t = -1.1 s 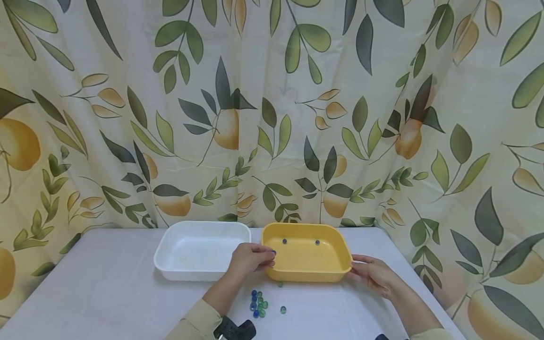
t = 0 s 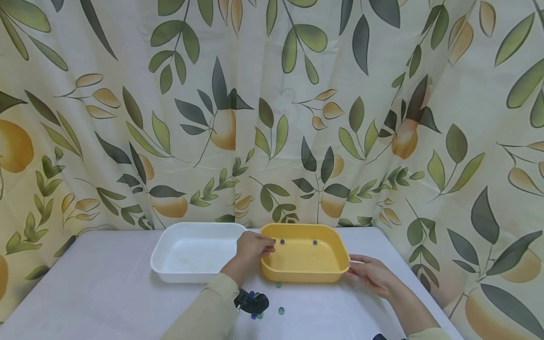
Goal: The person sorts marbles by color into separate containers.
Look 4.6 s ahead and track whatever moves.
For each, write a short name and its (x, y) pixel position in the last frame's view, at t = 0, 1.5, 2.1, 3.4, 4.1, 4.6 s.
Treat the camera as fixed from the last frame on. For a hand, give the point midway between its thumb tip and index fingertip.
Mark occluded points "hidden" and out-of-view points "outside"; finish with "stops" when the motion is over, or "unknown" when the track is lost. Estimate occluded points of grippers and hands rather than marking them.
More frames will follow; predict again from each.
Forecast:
blue marble: (274, 241) (324, 269) stops
left hand: (282, 243) (282, 249) (269, 262) (254, 287) (262, 292) (263, 293)

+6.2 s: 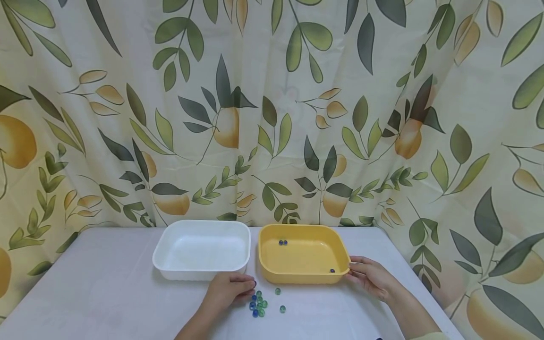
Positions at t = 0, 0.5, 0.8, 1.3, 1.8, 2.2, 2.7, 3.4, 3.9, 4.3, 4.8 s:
blue marble: (254, 282) (265, 273) (269, 263) (276, 249) (279, 241) (284, 243) stops
left hand: (265, 282) (275, 272) (278, 262) (285, 249) (285, 241) (284, 241) (287, 249) (257, 278) (253, 291) (255, 295) (259, 298)

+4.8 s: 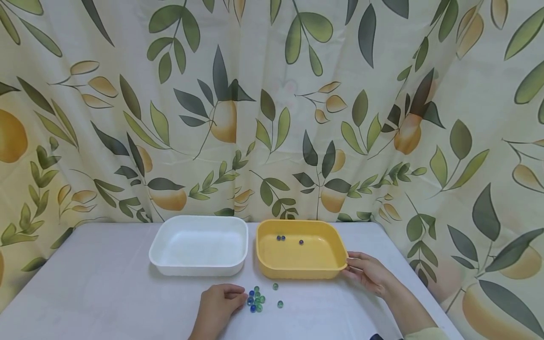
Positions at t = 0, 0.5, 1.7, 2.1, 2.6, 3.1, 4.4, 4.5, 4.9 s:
blue marble: (250, 300) (251, 300) (250, 300) (250, 300) (248, 296) (251, 291) (266, 259) (268, 257) (275, 250)
left hand: (257, 293) (261, 297) (260, 300) (260, 301) (259, 297) (260, 290) (276, 260) (278, 258) (283, 250)

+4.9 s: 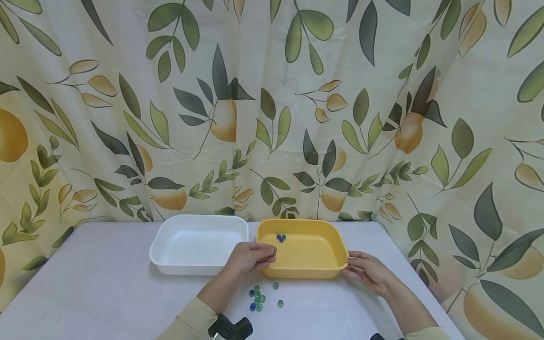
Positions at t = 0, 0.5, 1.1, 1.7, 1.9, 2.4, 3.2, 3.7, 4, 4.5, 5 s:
blue marble: (275, 250) (279, 243) (311, 240) stops
left hand: (284, 249) (287, 244) (285, 244) (278, 255) (274, 261) (258, 276) (256, 285) (256, 287) (258, 288) (261, 291) (262, 292)

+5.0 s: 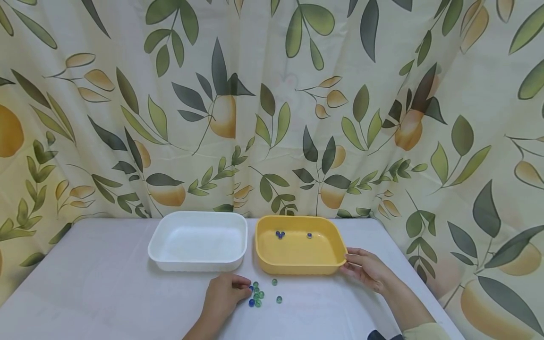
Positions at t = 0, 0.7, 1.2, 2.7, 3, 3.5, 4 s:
blue marble: (251, 288) (251, 288) (251, 287) (256, 268) (259, 260) (273, 247) (278, 239)
left hand: (261, 289) (261, 290) (260, 289) (267, 270) (270, 261) (283, 248) (287, 240)

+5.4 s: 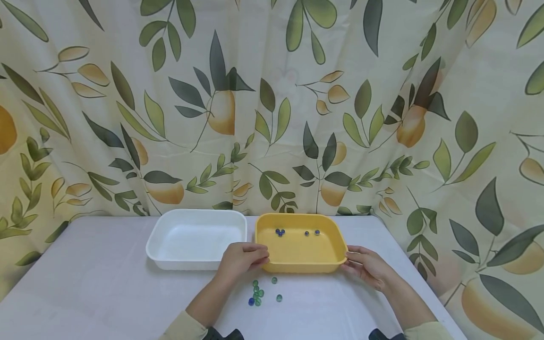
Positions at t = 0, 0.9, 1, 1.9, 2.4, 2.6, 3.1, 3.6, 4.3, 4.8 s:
blue marble: (251, 301) (251, 301) (251, 301) (251, 301) (252, 300) (252, 298) (251, 298) (249, 292) (249, 285) (256, 276)
left hand: (276, 251) (253, 287) (253, 290) (261, 297) (264, 300) (264, 301) (263, 300) (260, 293) (259, 284) (267, 274)

